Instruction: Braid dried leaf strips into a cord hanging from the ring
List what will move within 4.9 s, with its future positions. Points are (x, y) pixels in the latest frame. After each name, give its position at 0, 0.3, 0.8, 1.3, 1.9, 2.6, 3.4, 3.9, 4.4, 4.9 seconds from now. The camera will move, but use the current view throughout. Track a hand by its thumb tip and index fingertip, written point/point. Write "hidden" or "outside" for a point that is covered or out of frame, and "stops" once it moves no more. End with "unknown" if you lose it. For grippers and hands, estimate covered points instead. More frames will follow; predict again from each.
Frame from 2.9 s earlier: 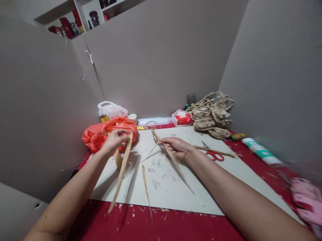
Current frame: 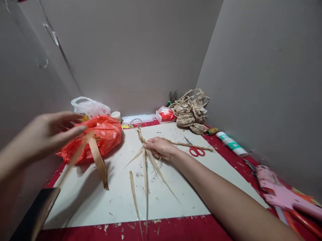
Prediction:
long dried leaf strip: (64, 174) (100, 206) stops
left hand: (79, 135)/(78, 125) (144, 150)/(138, 152) (143, 149)/(136, 151) (148, 149)/(141, 152) (144, 148)/(140, 147) (145, 151)/(143, 148) (144, 150)/(146, 155) (144, 150)/(142, 155) stops
right hand: (143, 146)/(151, 148) (142, 144)/(148, 147) (140, 142)/(149, 149) (141, 145)/(147, 150) (140, 146)/(146, 153) (141, 148)/(148, 153) (144, 151)/(147, 154) (145, 152)/(148, 158) (147, 152)/(149, 159) (140, 175)/(147, 182)

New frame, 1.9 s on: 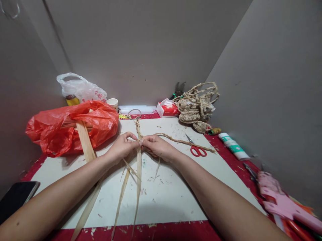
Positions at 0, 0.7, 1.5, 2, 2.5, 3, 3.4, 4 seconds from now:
left hand: (143, 144)/(138, 141) (144, 146)/(141, 143) (142, 145)/(144, 151) (142, 145)/(140, 151) (142, 146)/(141, 151) (143, 146)/(142, 149) (142, 145)/(139, 148) (137, 149)/(133, 156)
right hand: (138, 140)/(144, 148) (139, 143)/(147, 150) (142, 146)/(145, 150) (143, 148)/(145, 154) (145, 148)/(147, 156) (136, 174)/(143, 182) (138, 140)/(143, 151) (136, 146)/(144, 152)

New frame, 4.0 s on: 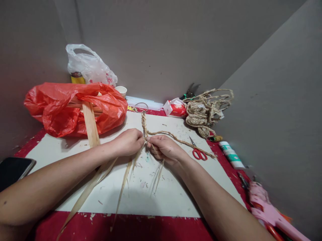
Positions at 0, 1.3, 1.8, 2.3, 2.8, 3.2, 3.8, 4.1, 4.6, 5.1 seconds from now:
braided leaf cord on a metal ring: (145, 131) (147, 129) (146, 130) (145, 130) (146, 131) (146, 129) (146, 132) (150, 132) (150, 133) (153, 130)
long dried leaf strip: (82, 199) (82, 199) (82, 199) (82, 199) (82, 199) (82, 199) (82, 199) (82, 199) (94, 184) (138, 181)
left hand: (145, 141)/(140, 148) (150, 141)/(147, 145) (150, 141)/(147, 147) (148, 140)/(140, 143) (152, 141)/(147, 146) (149, 143)/(147, 149) (146, 162)/(147, 165) (133, 140)/(126, 143) (121, 149)/(118, 151) (153, 144)/(145, 139)
right hand: (145, 138)/(151, 146) (151, 142)/(150, 148) (152, 140)/(155, 146) (144, 149)/(144, 156) (149, 134)/(151, 145) (146, 139)/(155, 148) (144, 142)/(147, 146) (149, 139)/(153, 141) (147, 140)/(152, 141) (145, 138)/(151, 140)

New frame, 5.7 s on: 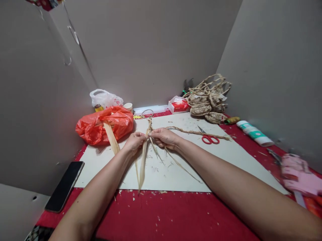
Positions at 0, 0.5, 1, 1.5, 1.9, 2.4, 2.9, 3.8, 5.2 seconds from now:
long dried leaf strip: (143, 161) (144, 162) (148, 161) (144, 140) (151, 166) (152, 162) (142, 155) (137, 153) (125, 157)
left hand: (149, 138)/(145, 138) (148, 140)/(145, 140) (150, 141)/(145, 140) (137, 121)/(132, 123) (93, 111)/(90, 109) (152, 129)/(148, 134) (146, 128)/(144, 131) (146, 129)/(147, 132) (149, 134)/(147, 133)

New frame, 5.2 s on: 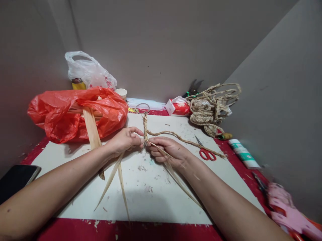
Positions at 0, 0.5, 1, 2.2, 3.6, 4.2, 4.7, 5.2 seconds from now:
long dried leaf strip: (111, 179) (105, 182) (103, 183) hidden hidden hidden hidden hidden
left hand: (148, 141)/(143, 136) (148, 145)/(147, 147) (148, 143)/(143, 145) (146, 146)/(141, 150) (144, 150)/(145, 155) (141, 141)/(139, 146) (146, 146)/(145, 155) (147, 148)/(145, 154)
right hand: (149, 142)/(152, 146) (150, 144)/(155, 146) (146, 147)/(152, 149) (147, 152)/(148, 161) (144, 145)/(148, 152) (143, 148)/(143, 152) (145, 152)/(148, 159) (147, 150)/(148, 157)

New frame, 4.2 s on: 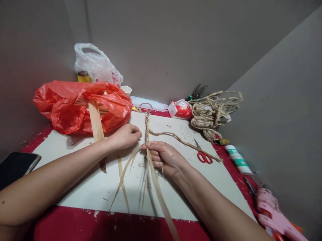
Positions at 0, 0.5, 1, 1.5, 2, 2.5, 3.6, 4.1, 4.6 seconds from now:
left hand: (144, 139)/(142, 143) (149, 144)/(147, 152) (149, 146)/(148, 151) (150, 145)/(144, 149) (150, 146)/(147, 149) (150, 147)/(147, 152) (148, 143)/(147, 152) (149, 146)/(147, 152) (150, 147)/(143, 148)
right hand: (146, 145)/(145, 149) (147, 149)/(149, 156) (149, 148)/(149, 155) (149, 149)/(149, 157) (148, 155)/(159, 167) (147, 144)/(157, 153) (148, 146)/(149, 152) (150, 150)/(152, 157) (146, 152)/(145, 158)

